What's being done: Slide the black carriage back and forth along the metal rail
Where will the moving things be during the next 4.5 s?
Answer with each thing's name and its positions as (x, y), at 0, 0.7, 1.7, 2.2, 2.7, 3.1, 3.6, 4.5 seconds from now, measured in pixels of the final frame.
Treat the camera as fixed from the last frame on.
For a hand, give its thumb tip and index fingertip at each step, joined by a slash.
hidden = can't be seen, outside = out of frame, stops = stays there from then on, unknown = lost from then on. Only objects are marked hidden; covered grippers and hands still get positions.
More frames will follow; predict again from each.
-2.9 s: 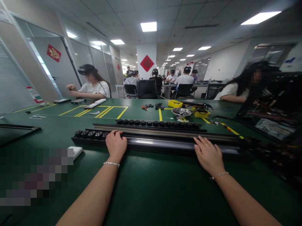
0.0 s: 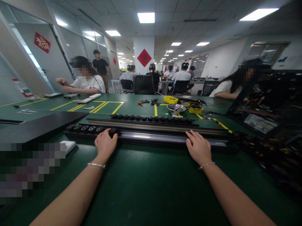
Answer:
black rail carriage: (114, 131) (115, 131) (119, 131) (120, 131) (122, 132) (124, 132) (125, 132) (128, 132)
left hand: (115, 133)/(110, 129) (115, 134)/(111, 129) (119, 135)/(117, 131) (120, 135)/(118, 132) (122, 136)/(119, 131) (123, 136)/(121, 131) (125, 136)/(123, 132) (126, 137)/(125, 133)

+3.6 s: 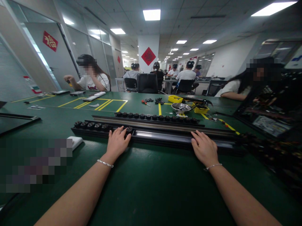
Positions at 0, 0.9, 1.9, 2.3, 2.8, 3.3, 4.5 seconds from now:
black rail carriage: (130, 130) (132, 131) (136, 131) (138, 131) (139, 132) (141, 132) (144, 132)
left hand: (129, 134)/(127, 130) (130, 135)/(129, 131) (133, 137)/(133, 132) (134, 138)/(134, 132) (135, 139)/(135, 132) (136, 141)/(137, 132) (136, 140)/(139, 132)
right hand: (194, 139)/(191, 133) (194, 139)/(191, 133) (193, 138)/(192, 133) (193, 138)/(192, 133) (193, 139)/(191, 133) (194, 139)/(192, 133) (149, 144)/(145, 136)

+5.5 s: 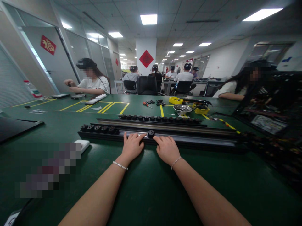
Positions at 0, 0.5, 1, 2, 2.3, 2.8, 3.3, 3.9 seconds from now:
black rail carriage: (151, 134) (152, 134) (155, 134) (157, 134) (157, 134) (159, 134) stops
right hand: (159, 145)/(153, 138) (161, 145)/(155, 138) (163, 148)/(157, 138) (166, 148)/(159, 138) (167, 148)/(160, 138) (170, 149)/(162, 139) (170, 148)/(163, 139) (173, 150)/(165, 139)

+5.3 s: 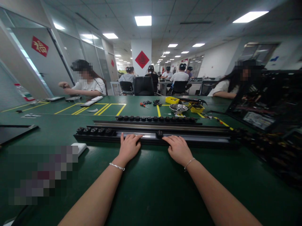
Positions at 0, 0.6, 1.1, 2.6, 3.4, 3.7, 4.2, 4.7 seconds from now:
black rail carriage: (159, 134) (161, 134) (161, 134) (164, 135) (165, 135) (166, 134) (167, 134) (168, 134)
right hand: (171, 146)/(163, 139) (172, 146)/(164, 139) (173, 146)/(165, 139) (175, 145)/(167, 139) (176, 145)/(168, 139) (177, 145)/(169, 139) (177, 145)/(170, 140) (179, 144)/(172, 140)

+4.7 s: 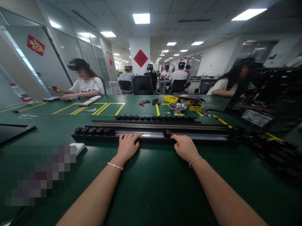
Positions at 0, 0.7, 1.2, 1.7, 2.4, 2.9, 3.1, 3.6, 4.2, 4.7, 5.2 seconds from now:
black rail carriage: (167, 133) (168, 133) (170, 133) (170, 133) (172, 133) (173, 133) (174, 133) (175, 134) (177, 133) stops
right hand: (177, 143)/(170, 139) (178, 142)/(172, 139) (178, 142)/(173, 139) (179, 142)/(173, 139) (180, 141)/(175, 140) (182, 141)/(177, 139) (182, 141)/(177, 139) (183, 140)/(178, 139) (185, 140)/(180, 140) (184, 137)/(180, 132) (174, 138)/(171, 134)

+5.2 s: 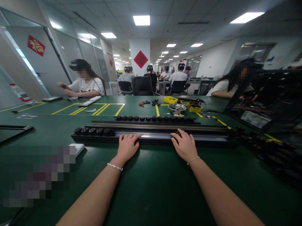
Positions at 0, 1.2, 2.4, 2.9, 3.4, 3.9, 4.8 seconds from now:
black rail carriage: (178, 134) (179, 134) (183, 133) (184, 133) (186, 133) (186, 133) (189, 133)
right hand: (173, 138)/(171, 135) (176, 135)/(176, 131) (180, 135)/(182, 130) (182, 135)/(183, 130) (183, 135)/(184, 131) (184, 136)/(185, 130) (186, 136)/(187, 130)

